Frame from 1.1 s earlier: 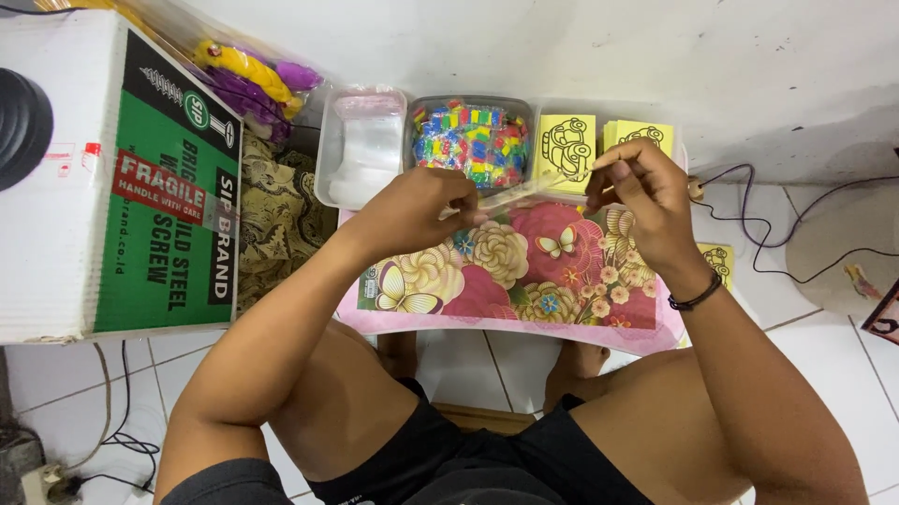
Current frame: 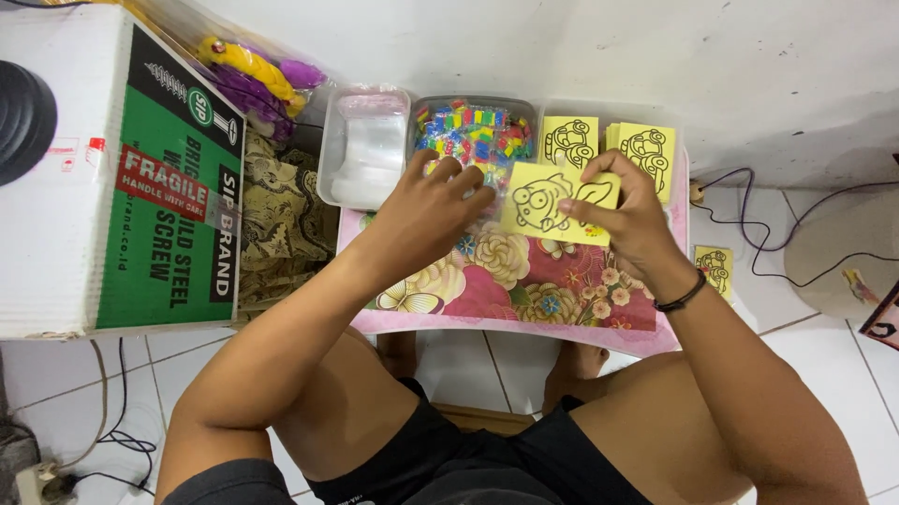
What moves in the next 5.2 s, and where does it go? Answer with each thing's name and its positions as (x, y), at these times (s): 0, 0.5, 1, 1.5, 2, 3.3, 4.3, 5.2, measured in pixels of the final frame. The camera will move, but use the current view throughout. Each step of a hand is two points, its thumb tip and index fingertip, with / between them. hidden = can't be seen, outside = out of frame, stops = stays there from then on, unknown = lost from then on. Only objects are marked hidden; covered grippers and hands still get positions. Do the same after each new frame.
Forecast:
yellow fish picture card: (560, 203) (600, 173) (608, 170) (572, 169) (551, 176) (529, 193) (514, 190) (418, 148)
clear plastic sleeve: (517, 196) (539, 157) (542, 166) (542, 168) (537, 176) (538, 193) (529, 189) (441, 141)
left hand: (472, 217)/(484, 193) (478, 225)/(474, 158) (505, 182)/(486, 167) (498, 182)/(491, 156) (502, 209)/(488, 175) (509, 214)/(498, 178) (493, 205)/(486, 172) (409, 176)/(383, 139)
right hand: (560, 205)/(583, 182) (617, 183)/(633, 149) (624, 170)/(659, 115) (615, 171)/(623, 128) (608, 169)/(616, 141) (591, 183)/(590, 175) (594, 187)/(583, 171) (582, 171)/(579, 168)

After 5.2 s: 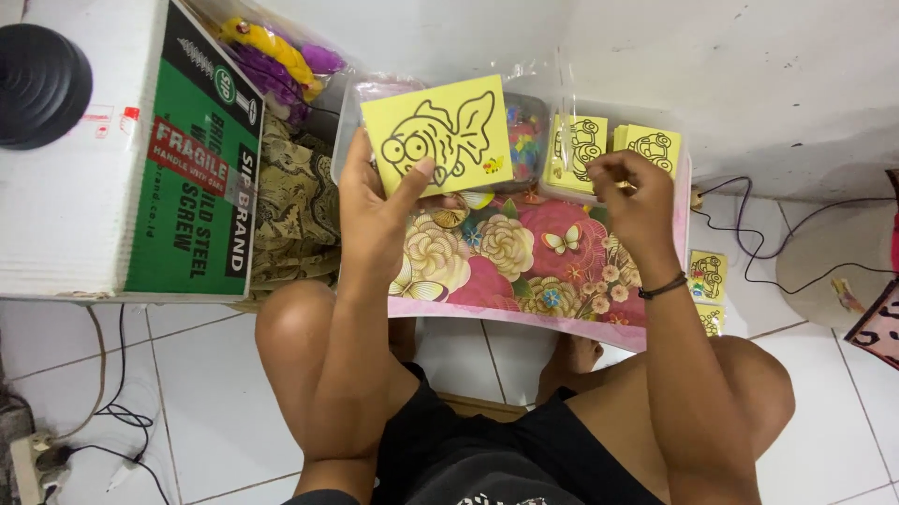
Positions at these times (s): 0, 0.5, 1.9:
yellow fish picture card: (437, 136) (391, 127) (462, 154)
clear plastic sleeve: (461, 130) (414, 122) (487, 153)
left hand: (427, 163)/(402, 126) (378, 157)/(351, 111) (448, 176)/(433, 134)
right hand: (593, 170)/(590, 166) (497, 159)/(494, 150) (609, 167)/(616, 131)

